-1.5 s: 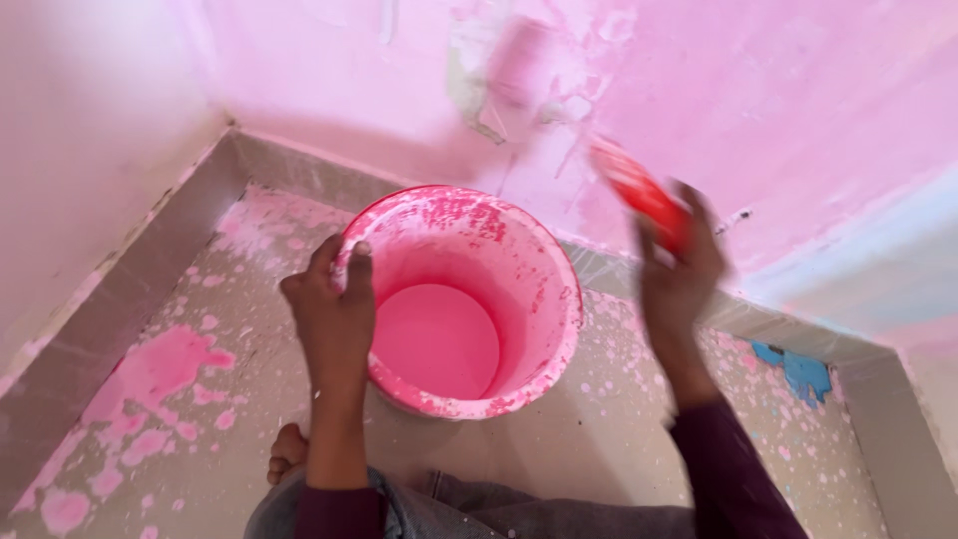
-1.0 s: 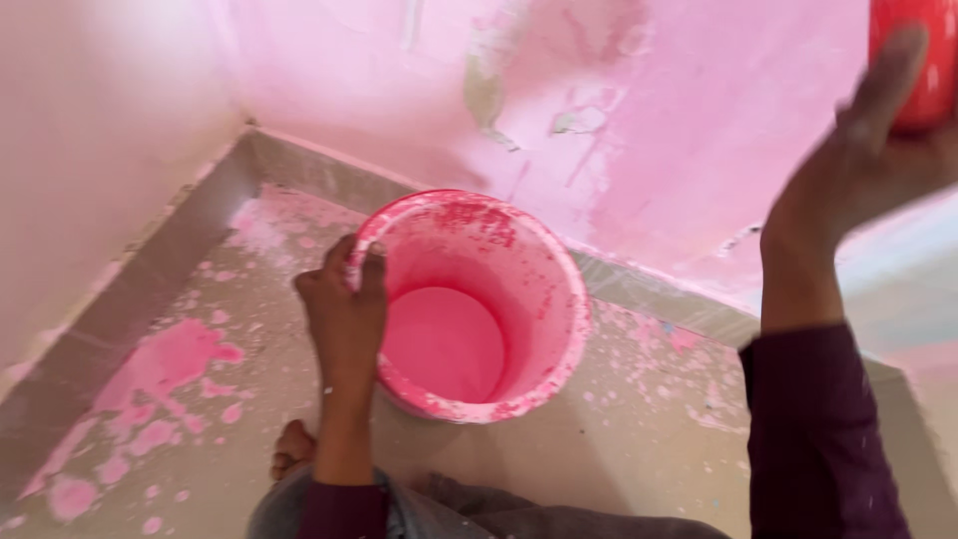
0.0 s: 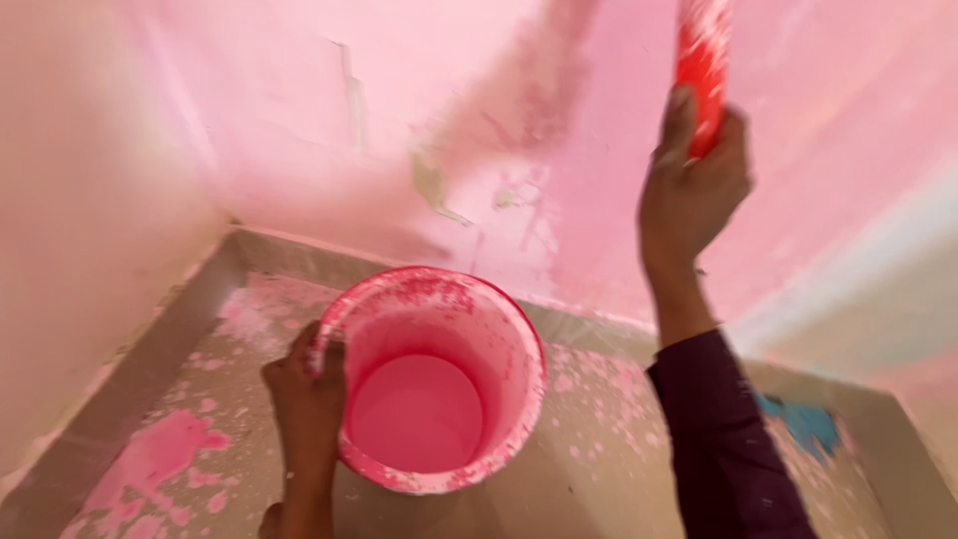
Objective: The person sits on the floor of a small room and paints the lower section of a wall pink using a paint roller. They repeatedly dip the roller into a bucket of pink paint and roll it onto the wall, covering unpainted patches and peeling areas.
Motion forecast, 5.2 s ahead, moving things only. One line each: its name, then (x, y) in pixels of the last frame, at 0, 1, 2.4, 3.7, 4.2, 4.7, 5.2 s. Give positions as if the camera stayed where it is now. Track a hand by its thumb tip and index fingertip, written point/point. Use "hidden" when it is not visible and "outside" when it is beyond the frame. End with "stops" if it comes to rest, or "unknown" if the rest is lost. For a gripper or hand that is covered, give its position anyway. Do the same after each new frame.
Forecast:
pink paint bucket: (431, 380) (420, 380) (420, 381) (430, 373) (434, 354) (424, 375) (424, 380)
small paint roller with red handle: (707, 22) (604, 358) (623, 335) outside (760, 110) (656, 251) (689, 155)
left hand: (336, 340)/(313, 325) (332, 339)/(315, 330) (336, 335)/(318, 327) (341, 318)/(314, 310) (335, 310)/(311, 302) (336, 329)/(314, 320) (333, 336)/(318, 332)
right hand: (679, 112)/(685, 135) (595, 409)/(583, 412) (611, 387)/(612, 374) outside (729, 194)/(778, 175) (628, 304)/(637, 300) (650, 253)/(643, 257)

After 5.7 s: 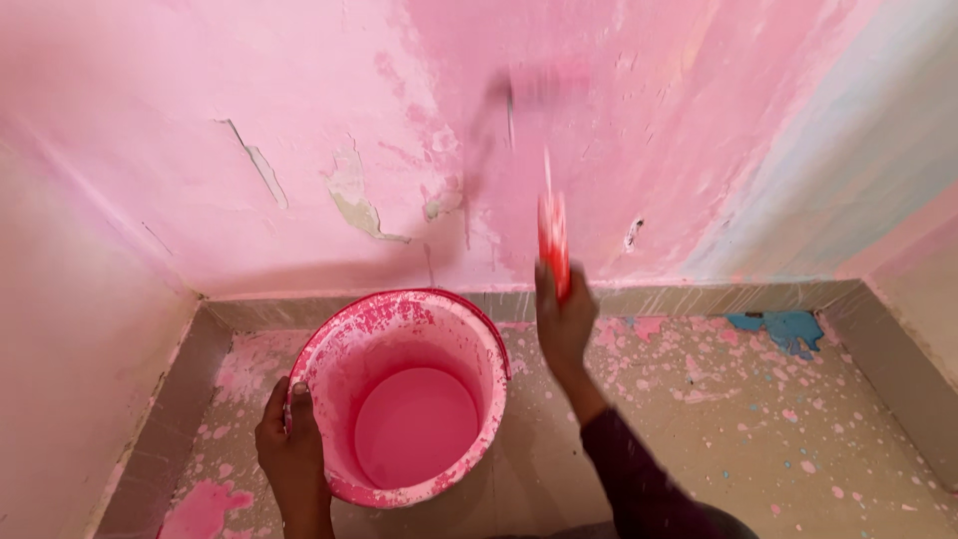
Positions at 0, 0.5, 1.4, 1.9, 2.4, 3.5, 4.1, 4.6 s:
small paint roller with red handle: (551, 202) (550, 308) (564, 327) (558, 320) (566, 292) (565, 267) (554, 298) (548, 236)
right hand: (542, 268)/(546, 272) (543, 351)/(548, 362) (560, 372)/(566, 390) (552, 370)/(554, 372) (564, 364)/(573, 347) (563, 336)/(572, 315) (556, 362)/(561, 347) (550, 321)/(556, 313)

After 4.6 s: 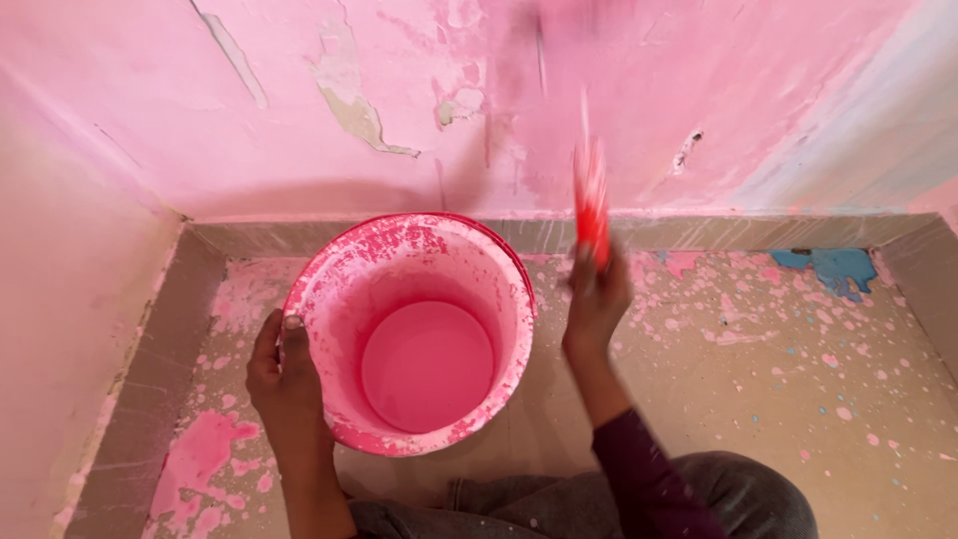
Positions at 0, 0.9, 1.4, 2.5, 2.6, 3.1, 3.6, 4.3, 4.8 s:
small paint roller with red handle: (588, 150) (547, 270) (589, 36) (568, 283) (550, 269) (568, 254) (529, 216) (524, 191) (527, 193)
right hand: (585, 254)/(590, 244) (544, 318)/(541, 310) (568, 158)/(564, 146) (568, 342)/(588, 334) (559, 324)/(582, 312) (584, 309)/(605, 297) (553, 282)/(571, 274) (535, 267)/(537, 265) (536, 264)/(546, 259)

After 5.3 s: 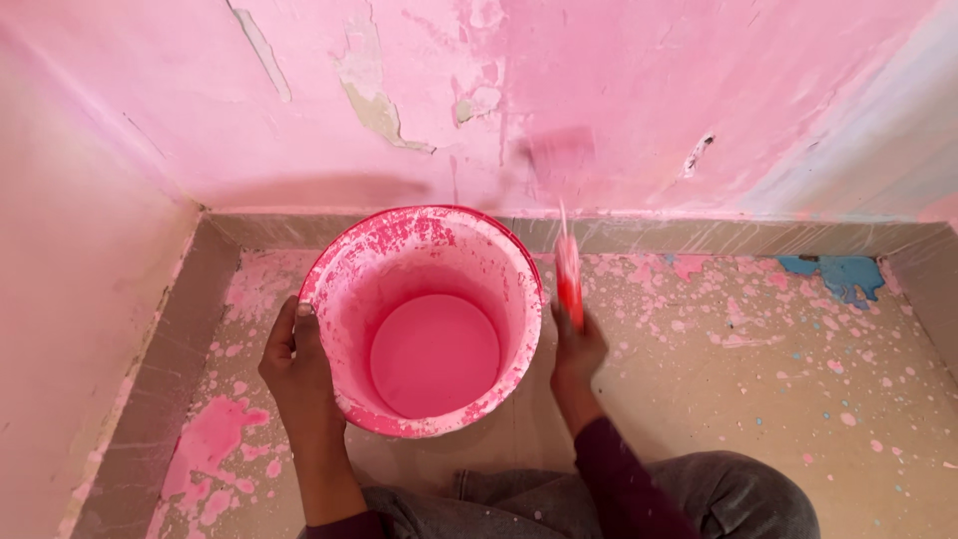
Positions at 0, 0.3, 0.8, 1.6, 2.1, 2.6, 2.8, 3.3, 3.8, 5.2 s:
small paint roller with red handle: (566, 244) (563, 216) (574, 202) (576, 47) (547, 212) (553, 239) (563, 265) (535, 155) (546, 174) (574, 260)
right hand: (557, 298)/(568, 297) (550, 276)/(557, 287) (553, 272)/(565, 298) (552, 159)/(570, 162) (540, 276)/(565, 281) (544, 299)/(570, 304) (549, 317)/(575, 324) (534, 227)/(561, 235) (540, 244)/(560, 255) (562, 306)/(583, 319)

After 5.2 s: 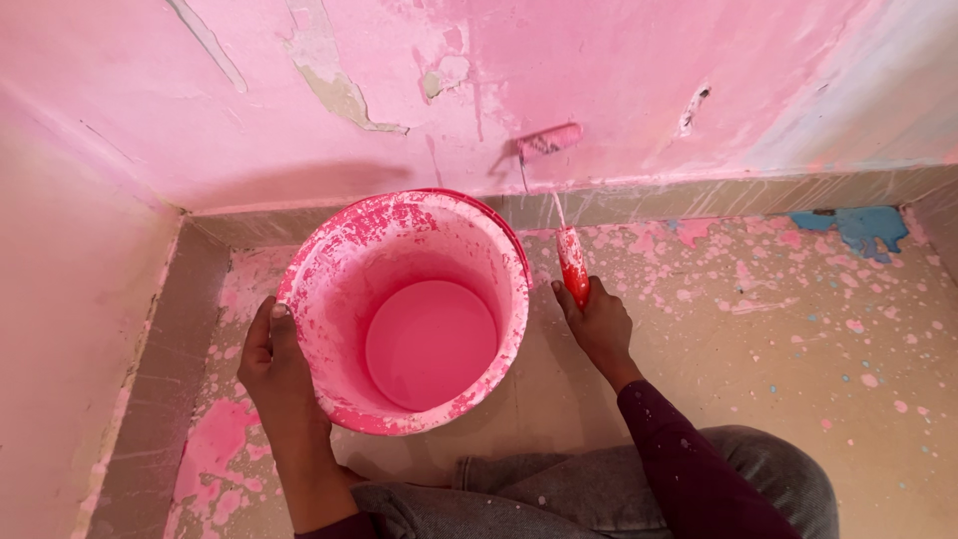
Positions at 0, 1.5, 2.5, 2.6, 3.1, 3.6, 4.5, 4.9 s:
small paint roller with red handle: (566, 235) (553, 215) (550, 201) (551, 208) (549, 215) (475, 61) (510, 103) (483, 51)
right hand: (556, 285)/(580, 296) (554, 284)/(573, 270) (556, 266)/(571, 254) (558, 275)/(573, 264) (554, 280)/(573, 264) (521, 159)/(543, 140) (536, 189)/(556, 179) (521, 145)/(547, 135)

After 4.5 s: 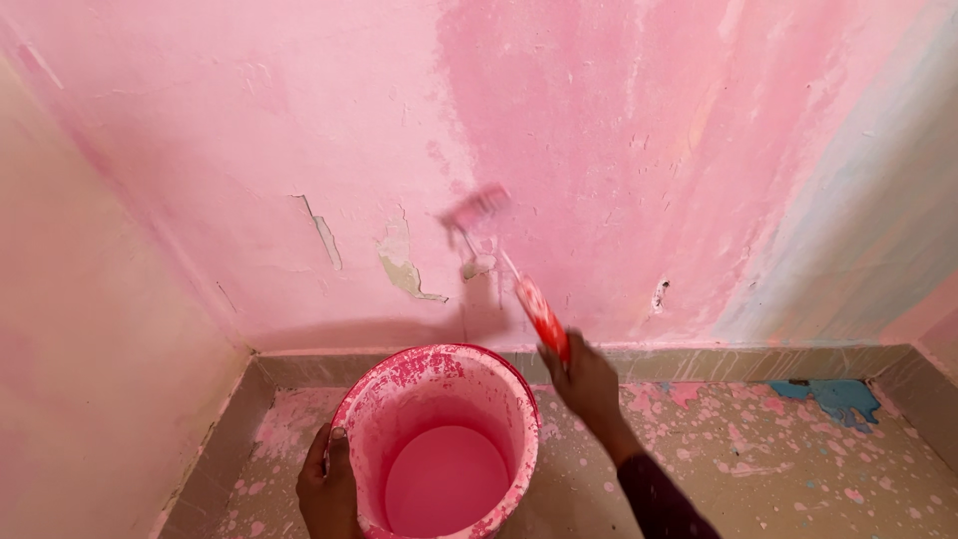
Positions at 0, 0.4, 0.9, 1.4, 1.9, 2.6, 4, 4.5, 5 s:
small paint roller with red handle: (524, 286) (507, 256) (577, 384) (499, 262) (497, 270) (517, 287) (537, 315) (530, 296) (571, 369)
right hand: (543, 346)/(558, 340) (532, 314)/(550, 309) (573, 430)/(592, 431) (521, 318)/(547, 315) (521, 329)/(543, 325) (531, 356)/(550, 326) (553, 380)/(575, 372) (547, 354)/(564, 350) (579, 425)/(595, 425)

